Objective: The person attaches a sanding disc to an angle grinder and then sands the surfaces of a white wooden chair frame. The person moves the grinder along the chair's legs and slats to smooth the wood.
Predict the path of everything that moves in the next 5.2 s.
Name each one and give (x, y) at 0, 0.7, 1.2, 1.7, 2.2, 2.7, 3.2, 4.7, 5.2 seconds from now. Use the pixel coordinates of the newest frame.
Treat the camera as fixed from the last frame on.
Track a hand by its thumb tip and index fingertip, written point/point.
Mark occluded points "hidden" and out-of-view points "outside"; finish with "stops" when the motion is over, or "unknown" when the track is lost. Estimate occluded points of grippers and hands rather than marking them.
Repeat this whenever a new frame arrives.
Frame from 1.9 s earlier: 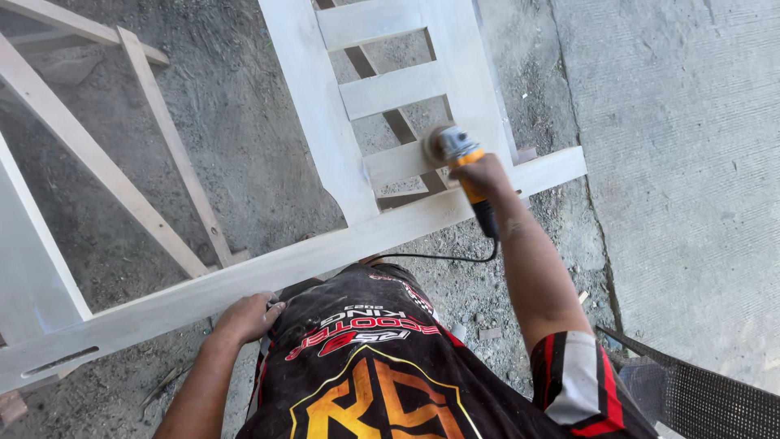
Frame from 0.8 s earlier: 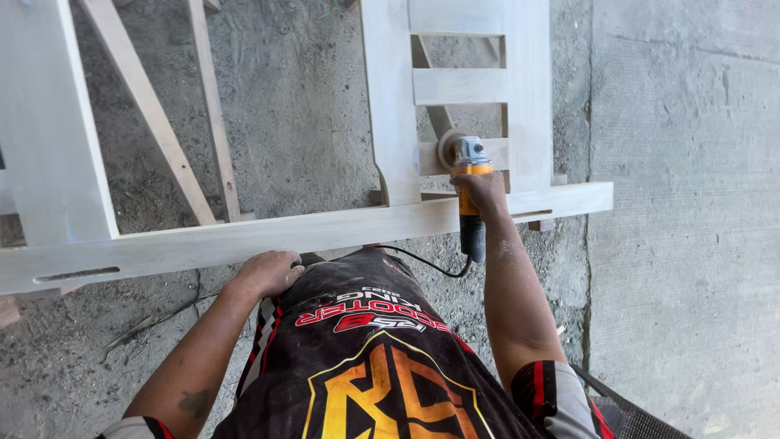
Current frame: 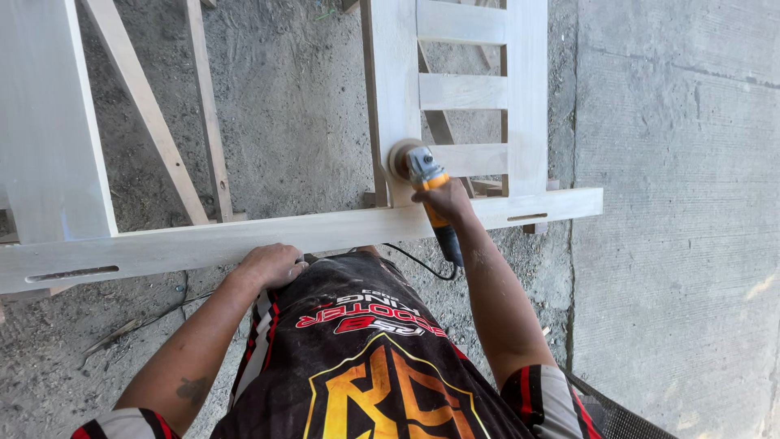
orange angle grinder: (430, 190) (422, 162) (430, 190) (458, 177) (490, 200) (571, 260) (535, 92) (453, 110) (453, 102)
black power cord: (408, 256) (419, 244) (415, 249) (398, 244) (204, 344) (256, 373) (403, 237) (397, 209) (404, 209)
left hand: (306, 267)/(297, 268) (305, 265)/(295, 265) (305, 268)/(297, 269) (306, 266)/(297, 266) (289, 286)/(284, 288) (327, 335)/(307, 328) (354, 297)/(339, 294) (322, 225)/(304, 218) (327, 229)/(302, 221)
right hand: (418, 199)/(427, 191) (409, 173)/(418, 166) (419, 204)/(427, 193) (445, 185)/(454, 180) (381, 154)/(393, 148) (428, 229)/(384, 185) (526, 93)/(520, 79) (443, 121)/(453, 114) (440, 119)/(446, 113)

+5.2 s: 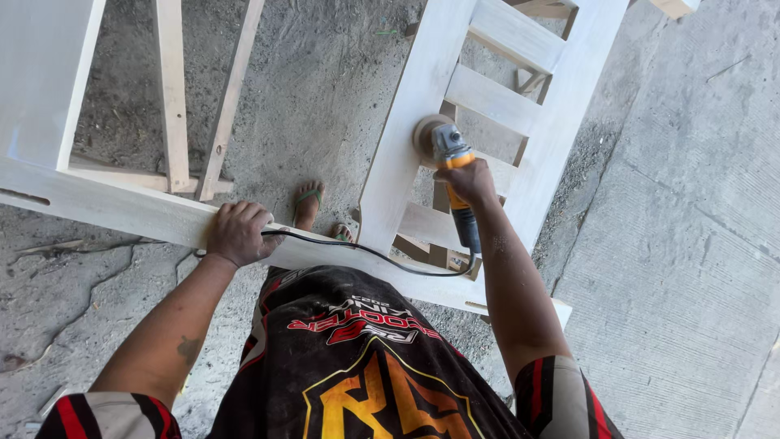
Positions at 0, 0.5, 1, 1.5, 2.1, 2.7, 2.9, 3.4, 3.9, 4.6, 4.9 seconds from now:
orange angle grinder: (455, 171) (450, 168) (459, 156) (454, 182) (509, 203) (452, 184) (453, 183) (520, 207) (446, 128) (491, 119) (497, 120)
black power cord: (369, 251) (373, 244) (369, 240) (372, 253) (382, 257) (366, 253) (363, 253) (399, 244) (364, 200) (381, 202) (378, 189)
left hand: (286, 241)/(266, 223) (285, 237)/(266, 220) (290, 239)/(265, 225) (289, 242)/(266, 226) (288, 238)/(266, 223) (284, 236)/(267, 223) (283, 235)/(269, 221) (317, 278)/(316, 264) (280, 249)/(273, 242) (287, 229)/(278, 226) (289, 225)/(279, 223)
right hand: (436, 182)/(445, 178) (436, 173)/(446, 163) (441, 173)/(449, 165) (435, 180)/(446, 171) (493, 201)/(503, 198) (435, 194)/(449, 192) (438, 193)/(450, 192) (504, 204)/(511, 204) (431, 133)/(446, 133) (473, 115)/(481, 116) (477, 112)/(486, 114)

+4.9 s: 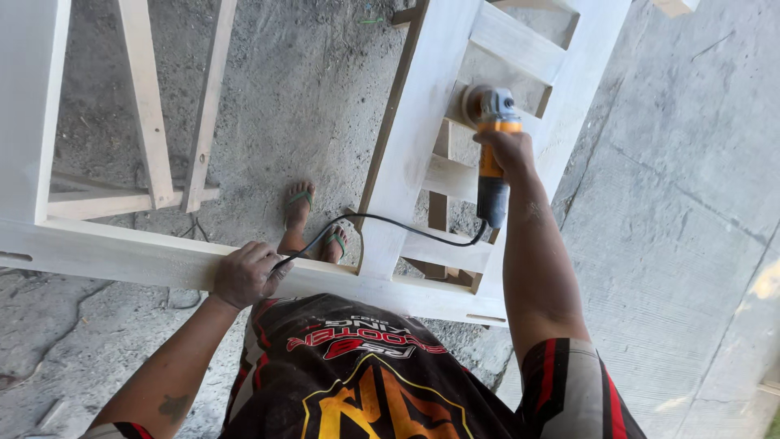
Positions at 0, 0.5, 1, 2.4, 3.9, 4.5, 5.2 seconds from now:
orange angle grinder: (496, 140) (497, 135) (495, 135) (515, 142) (539, 167) (483, 127) (479, 123)
black power cord: (378, 218) (371, 202) (370, 200) (391, 233) (409, 264) (390, 229) (393, 242)
left hand: (289, 263)/(279, 261) (287, 264)/(280, 259) (285, 264)/(281, 259) (289, 266)/(283, 259) (313, 292)/(311, 281) (310, 287)/(306, 278) (307, 282)/(302, 273)
right hand: (476, 133)/(484, 133) (477, 127)/(484, 128) (472, 132)/(481, 133) (496, 140)/(504, 142) (525, 168)/(533, 167) (468, 127)/(477, 125) (464, 135)/(472, 127)

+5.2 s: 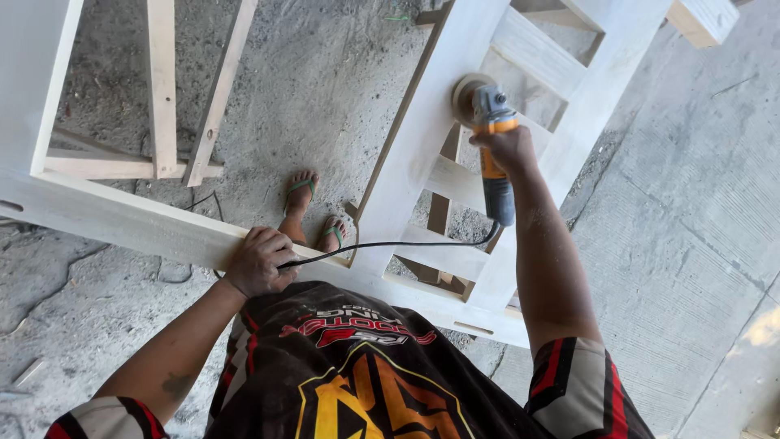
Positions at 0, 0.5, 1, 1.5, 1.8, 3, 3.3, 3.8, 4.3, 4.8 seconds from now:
orange angle grinder: (492, 137) (475, 149) (419, 234) (478, 122) (471, 111) (393, 276) (393, 270) (376, 297) (451, 347) (492, 347)
black power cord: (390, 244) (381, 243) (375, 306) (409, 273) (393, 271) (384, 369) (369, 360) (331, 369) (365, 405) (368, 402)
left hand: (297, 272)/(294, 262) (298, 277)/(293, 267) (303, 312)/(298, 302) (319, 333)/(320, 318) (302, 336)/(302, 327) (298, 373)/(297, 366) (289, 374)/(289, 365) (255, 366)/(256, 358) (292, 376)/(296, 365) (281, 382)/(286, 370)
right hand: (475, 147)/(484, 141) (455, 156)/(463, 146) (409, 253)/(420, 228) (457, 136)/(470, 118) (447, 127)/(459, 114) (390, 294)/(399, 272) (378, 289)/(382, 267) (364, 316)/(376, 296) (434, 351)/(446, 343) (486, 336)/(495, 334)

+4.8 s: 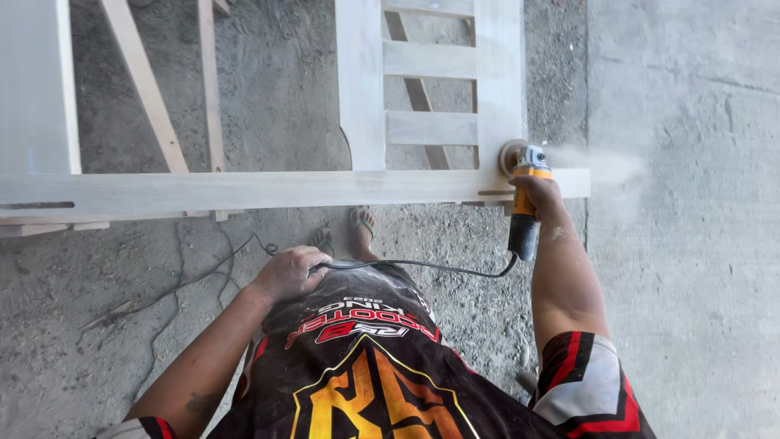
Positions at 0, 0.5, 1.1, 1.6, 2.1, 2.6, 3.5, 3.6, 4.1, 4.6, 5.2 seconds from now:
orange angle grinder: (526, 190) (423, 141) (499, 143) (463, 137) (382, 182) (513, 203) (538, 202) (525, 189) (521, 72) (513, 129) (439, 90)
black power cord: (417, 263) (387, 240) (418, 237) (394, 231) (372, 249) (447, 263) (512, 235) (507, 230) (529, 191) (590, 226) (579, 170)
left hand: (326, 269)/(328, 260) (304, 259)/(304, 251) (326, 255)/(326, 247) (311, 260)/(311, 253) (304, 261)/(304, 254) (362, 248)/(363, 242) (451, 223)/(451, 218) (449, 222)/(449, 216) (478, 255)/(470, 248) (544, 262)/(540, 256) (604, 244)/(596, 240)
right hand: (513, 180)/(524, 180) (408, 153)/(419, 147) (484, 147)/(497, 144) (448, 140)/(458, 134) (379, 202)/(389, 188) (498, 211)/(508, 204) (531, 216)/(539, 211) (520, 203)/(527, 197) (515, 88)/(513, 73) (511, 145)/(505, 130) (453, 112)/(438, 99)

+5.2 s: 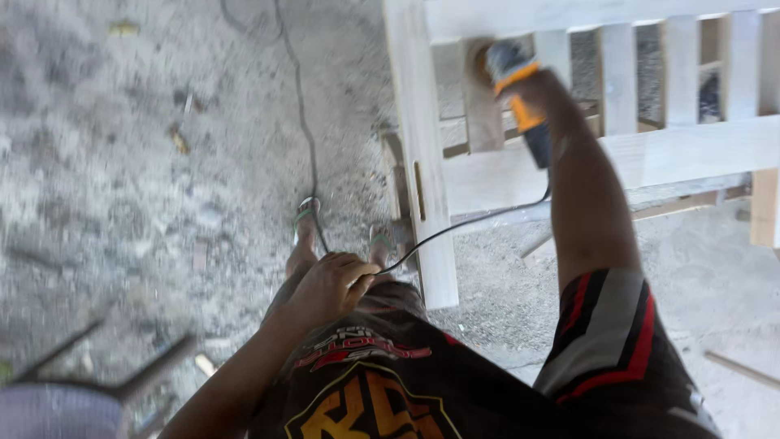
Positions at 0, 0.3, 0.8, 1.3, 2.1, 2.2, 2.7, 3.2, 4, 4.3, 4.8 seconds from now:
orange angle grinder: (519, 90) (521, 120) (603, 166) (581, 150) outside (644, 7) (647, 124) (703, 157) (660, 85) outside (651, 98)
black power cord: (461, 224) (492, 273) (532, 353) (568, 311) (646, 134) (648, 143) (573, 226) (616, 270) (695, 245) (725, 207) (762, 248)
left hand: (372, 279)/(375, 271) (412, 341)/(414, 332) (459, 405)/(461, 398) (486, 344)/(491, 336) (574, 201)/(574, 196) (578, 200)/(579, 193) (476, 250)/(478, 249) (537, 205)/(541, 197) (633, 223)/(612, 205) (651, 218)/(620, 209) (708, 238)/(671, 224)
right hand: (496, 113)/(507, 99) (502, 132)/(510, 120) (581, 169)/(587, 164) (562, 159)/(568, 144) (630, 4)/outside (634, 23)/(635, 11) (639, 141)/(638, 125) (688, 158)/(685, 153) (653, 103)/(650, 87) (668, 18)/outside (650, 119)/(639, 96)

